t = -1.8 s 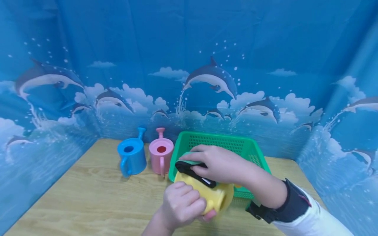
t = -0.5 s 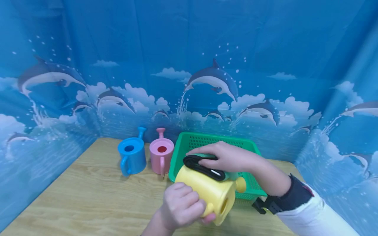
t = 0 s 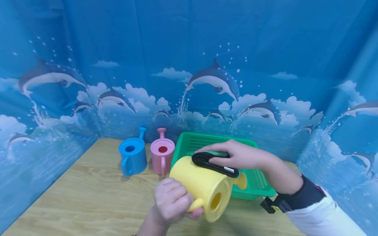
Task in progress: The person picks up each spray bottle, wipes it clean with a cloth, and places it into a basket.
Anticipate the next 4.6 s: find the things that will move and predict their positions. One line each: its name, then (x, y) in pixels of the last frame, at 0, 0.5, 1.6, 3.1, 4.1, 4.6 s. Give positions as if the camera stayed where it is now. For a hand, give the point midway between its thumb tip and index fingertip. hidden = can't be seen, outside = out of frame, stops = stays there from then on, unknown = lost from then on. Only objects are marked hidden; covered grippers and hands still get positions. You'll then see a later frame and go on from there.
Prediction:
yellow watering can: (201, 188) (203, 188) (203, 191) (208, 196) (215, 201) (206, 195)
green cloth with black trim: (215, 162) (226, 165) (235, 170) (222, 167) (221, 170) (226, 171)
left hand: (194, 206) (193, 205) (182, 207) (188, 213) (200, 220) (189, 208)
right hand: (202, 158) (212, 160) (223, 166) (207, 160) (205, 162) (210, 159)

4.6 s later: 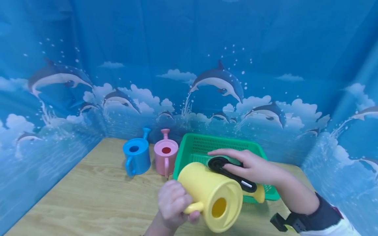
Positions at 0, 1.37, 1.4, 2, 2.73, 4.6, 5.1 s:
yellow watering can: (210, 196) (210, 196) (210, 196) (213, 198) (216, 194) (210, 160) (204, 156)
green cloth with black trim: (230, 172) (232, 173) (232, 173) (234, 174) (250, 161) hidden (290, 190)
left hand: (193, 209) (192, 205) (193, 205) (195, 205) (193, 198) (188, 153) (195, 154)
right hand: (215, 161) (217, 165) (217, 166) (219, 166) (258, 140) unknown

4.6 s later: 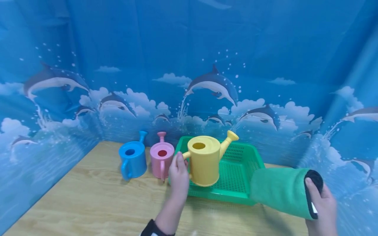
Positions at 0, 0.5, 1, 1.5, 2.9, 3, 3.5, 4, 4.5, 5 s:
yellow watering can: (204, 162) (199, 158) (196, 162) (198, 164) (196, 168) stops
left hand: (183, 155) (190, 157) (191, 160) (196, 167) (195, 183) (195, 183) (195, 181) (179, 159) (142, 154) (117, 158)

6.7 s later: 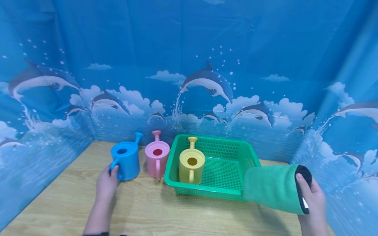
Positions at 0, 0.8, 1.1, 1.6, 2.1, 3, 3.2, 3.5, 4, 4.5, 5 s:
blue watering can: (126, 161) (117, 163) (107, 166) (113, 162) (126, 160) (191, 172) (204, 173) (212, 175) (207, 171) (208, 170) (205, 170)
green cloth with black trim: (277, 187) (276, 188) (276, 188) (276, 188) (276, 188) (273, 175) (268, 169) (239, 171) (226, 170) (224, 171) (221, 170)
left hand: (112, 164) (97, 164) (92, 164) (92, 162) (104, 158) (167, 160) (180, 161) (190, 164) (190, 166) (194, 169) (190, 168)
right hand: (297, 172) (296, 173) (295, 173) (296, 174) (296, 174) (298, 167) (291, 159) (246, 164) (214, 183) (220, 164) (216, 166)

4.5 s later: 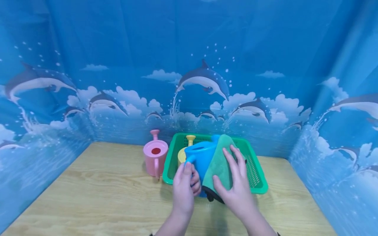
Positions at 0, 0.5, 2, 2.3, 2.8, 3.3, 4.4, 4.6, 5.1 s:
blue watering can: (203, 167) (201, 167) (192, 166) (192, 162) (193, 165) (195, 166) (197, 166) (197, 166) (194, 163)
green cloth with black trim: (220, 168) (218, 167) (207, 164) (210, 173) (210, 167) (211, 163) (219, 163) (219, 163) (221, 179)
left hand: (191, 167) (187, 166) (177, 160) (175, 160) (179, 161) (176, 160) (177, 161) (176, 161) (170, 158)
right hand: (217, 161) (213, 163) (196, 180) (197, 195) (203, 182) (207, 176) (218, 166) (218, 165) (219, 183)

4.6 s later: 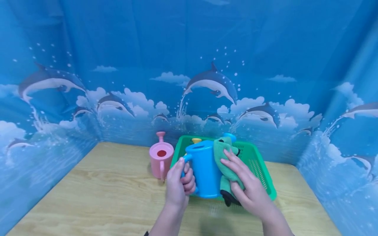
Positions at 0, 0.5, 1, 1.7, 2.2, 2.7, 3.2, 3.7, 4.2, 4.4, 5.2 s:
green cloth with black trim: (227, 168) (229, 184) (235, 183) (234, 173) (236, 187) (241, 169) (235, 176) (238, 183) (242, 162) (241, 165) (239, 177)
left hand: (183, 164) (177, 161) (180, 163) (177, 164) (169, 162) (177, 163) (171, 162) (173, 163) (178, 167) (177, 166) (175, 165)
right hand: (226, 170) (227, 188) (233, 181) (231, 166) (234, 178) (240, 160) (235, 168) (237, 178) (240, 156) (238, 157) (235, 170)

